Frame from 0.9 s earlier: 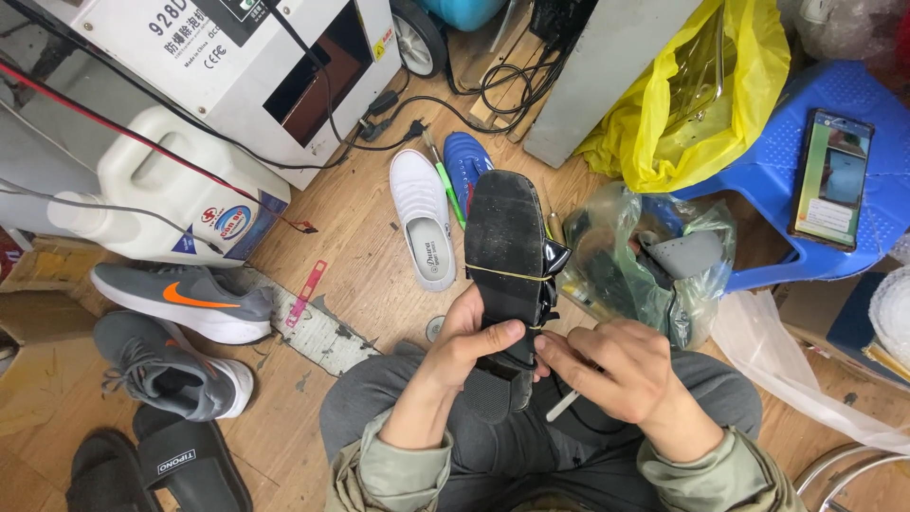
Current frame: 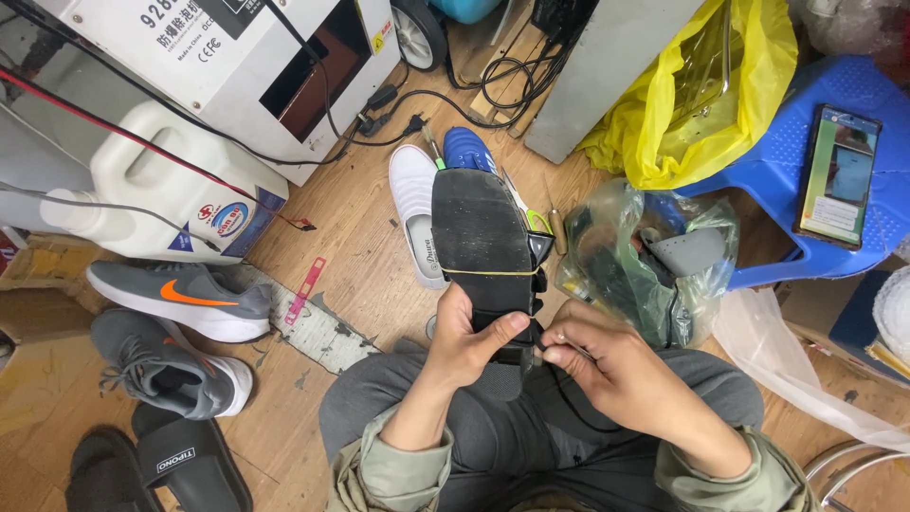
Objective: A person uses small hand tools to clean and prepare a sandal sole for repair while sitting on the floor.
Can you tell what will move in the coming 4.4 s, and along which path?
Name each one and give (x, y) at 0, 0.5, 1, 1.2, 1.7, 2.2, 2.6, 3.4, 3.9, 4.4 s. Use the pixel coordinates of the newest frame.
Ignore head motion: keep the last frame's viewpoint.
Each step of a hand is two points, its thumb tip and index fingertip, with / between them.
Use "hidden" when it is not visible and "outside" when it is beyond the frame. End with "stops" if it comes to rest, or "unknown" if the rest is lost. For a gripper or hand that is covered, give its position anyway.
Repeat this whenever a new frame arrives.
black heeled sandal: (486, 277) (475, 271) (467, 269) (449, 262) (440, 258) (426, 250) (449, 254) (467, 253) (468, 252) (478, 262)
slim metal hand tool: (556, 340) (567, 363) (636, 463) (645, 456) (666, 443) (589, 355) (540, 299) (557, 311) (589, 325) (611, 291)
long black lace: (569, 398) (552, 343) (558, 353) (554, 360) (572, 362) (603, 343) (564, 402) (556, 390) (552, 375) (556, 373)
left hand: (520, 318)/(509, 287) (510, 314)/(496, 289) (504, 312)/(490, 286) (491, 303)/(476, 275) (478, 294)/(462, 266) (455, 284)/(445, 246) (471, 294)/(462, 243) (496, 301)/(476, 262) (494, 299)/(475, 264) (517, 315)/(488, 255)
right hand: (548, 358)/(544, 351) (575, 374)/(572, 372) (579, 409)/(608, 429) (592, 424)/(607, 430) (613, 433)/(617, 434) (669, 379)/(657, 361) (502, 303)/(501, 283) (535, 315)/(539, 349) (552, 334)/(557, 368) (570, 280)/(550, 289)

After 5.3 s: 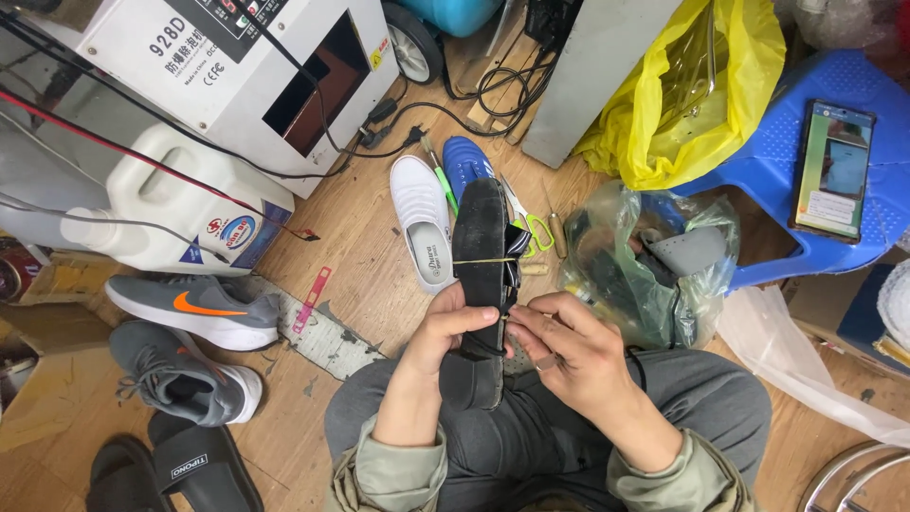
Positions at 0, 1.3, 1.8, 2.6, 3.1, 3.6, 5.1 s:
black heeled sandal: (481, 287) (488, 294) (481, 290) (475, 273) (480, 272) (471, 274) (449, 262)
slim metal hand tool: (546, 358) (584, 369) (541, 376) (534, 307) (558, 338) (550, 353) hidden
long black lace: (547, 377) (543, 386) (550, 397) (548, 397) (551, 399) (553, 401) hidden
left hand: (497, 316)/(504, 283) (501, 335)/(511, 304) (498, 328)/(503, 298) (502, 298)/(487, 275) (510, 303)/(494, 274) (507, 298)/(491, 273) (445, 285)/(459, 270)
right hand: (516, 318)/(504, 310) (536, 348)/(546, 341) (523, 326)/(512, 308) (522, 314)/(514, 324) (511, 315)/(513, 311) (517, 320)/(510, 319) unknown

